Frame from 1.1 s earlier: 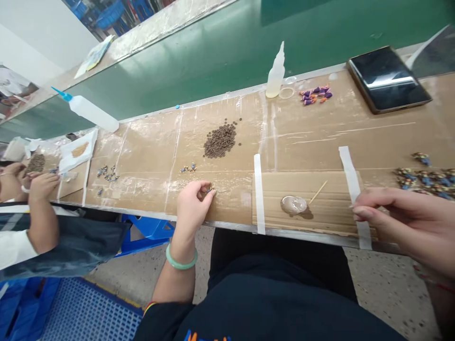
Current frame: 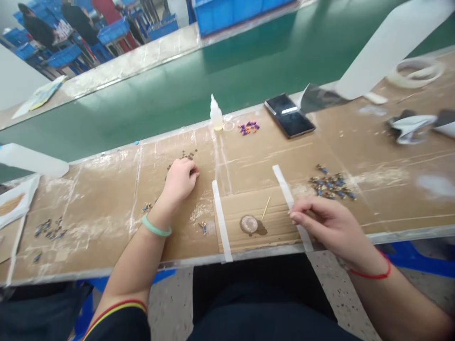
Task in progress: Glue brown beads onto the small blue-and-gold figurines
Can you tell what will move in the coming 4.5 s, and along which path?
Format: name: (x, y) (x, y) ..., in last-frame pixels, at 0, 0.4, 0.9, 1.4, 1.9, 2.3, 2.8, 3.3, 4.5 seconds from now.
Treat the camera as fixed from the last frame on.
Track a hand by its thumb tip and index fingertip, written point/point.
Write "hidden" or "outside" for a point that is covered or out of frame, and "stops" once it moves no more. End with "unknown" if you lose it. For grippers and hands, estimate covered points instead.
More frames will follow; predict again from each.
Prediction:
left hand: (195, 176)/(196, 179) (229, 227)/(223, 227) (235, 285)/(238, 264) (230, 272)/(230, 264) (235, 277)/(233, 272) (236, 277)/(237, 268) (242, 296)/(242, 281) (237, 296)/(240, 281) (242, 311)/(239, 298)
right hand: (287, 216)/(293, 226) (272, 246)/(266, 244) (239, 309)/(229, 309) (241, 311)/(227, 302) (239, 276)/(230, 283) (241, 274)/(236, 281) (243, 282)/(237, 292) (239, 280)/(235, 292) (239, 293)/(235, 307)

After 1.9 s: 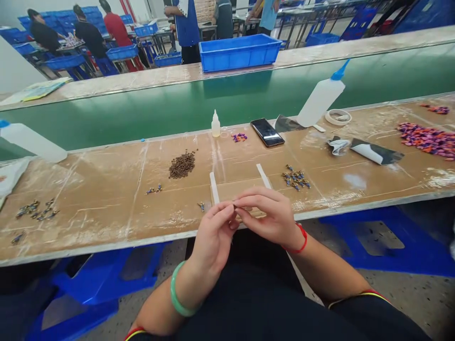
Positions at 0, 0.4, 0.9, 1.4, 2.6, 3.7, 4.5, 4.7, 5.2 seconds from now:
thin wooden stick: hidden hidden hidden hidden hidden (253, 194) (264, 185) (267, 182) (274, 176)
left hand: (235, 206)/(232, 212) (236, 207)/(235, 210) (241, 209)/(239, 214) (238, 210)/(237, 215) (241, 218)/(237, 221) (226, 220)/(229, 225) (227, 215)/(230, 223) (228, 213)/(232, 219) (229, 213)/(233, 220)
right hand: (238, 208)/(233, 209) (239, 207)/(236, 209) (240, 210)/(237, 212) (237, 212)/(236, 213) (237, 216)/(236, 220) (256, 189)/(255, 192) (253, 175)/(248, 174) (257, 179)/(256, 183) (270, 172)/(271, 176)

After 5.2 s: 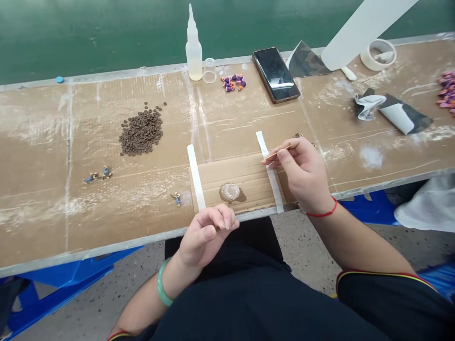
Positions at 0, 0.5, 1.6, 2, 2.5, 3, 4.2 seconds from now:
thin wooden stick: (279, 152) (286, 161) (269, 183) (272, 188) (244, 190) (246, 195) (235, 228)
left hand: (215, 230)/(221, 234) (216, 233)/(220, 238) (209, 234)/(211, 237) (207, 231)/(212, 237) (210, 233)/(215, 237) (213, 231)/(217, 233) (215, 226)/(221, 227)
right hand: (277, 150)/(276, 156) (291, 149)/(288, 157) (270, 185)/(261, 188) (277, 188)/(274, 190) (246, 188)/(245, 192) (249, 196)/(246, 199) (232, 231)/(228, 235)

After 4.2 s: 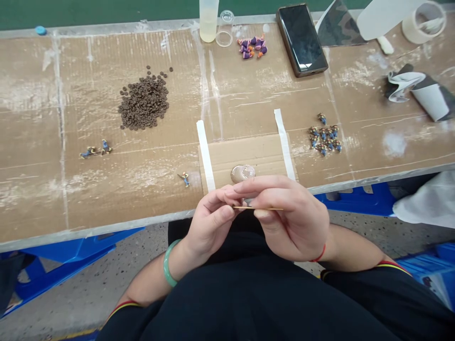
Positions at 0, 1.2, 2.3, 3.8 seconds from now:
thin wooden stick: (259, 208) (264, 173) (261, 204) hidden
right hand: (255, 211)/(251, 216) (269, 172)/(266, 175) (271, 203)/(261, 202) unknown

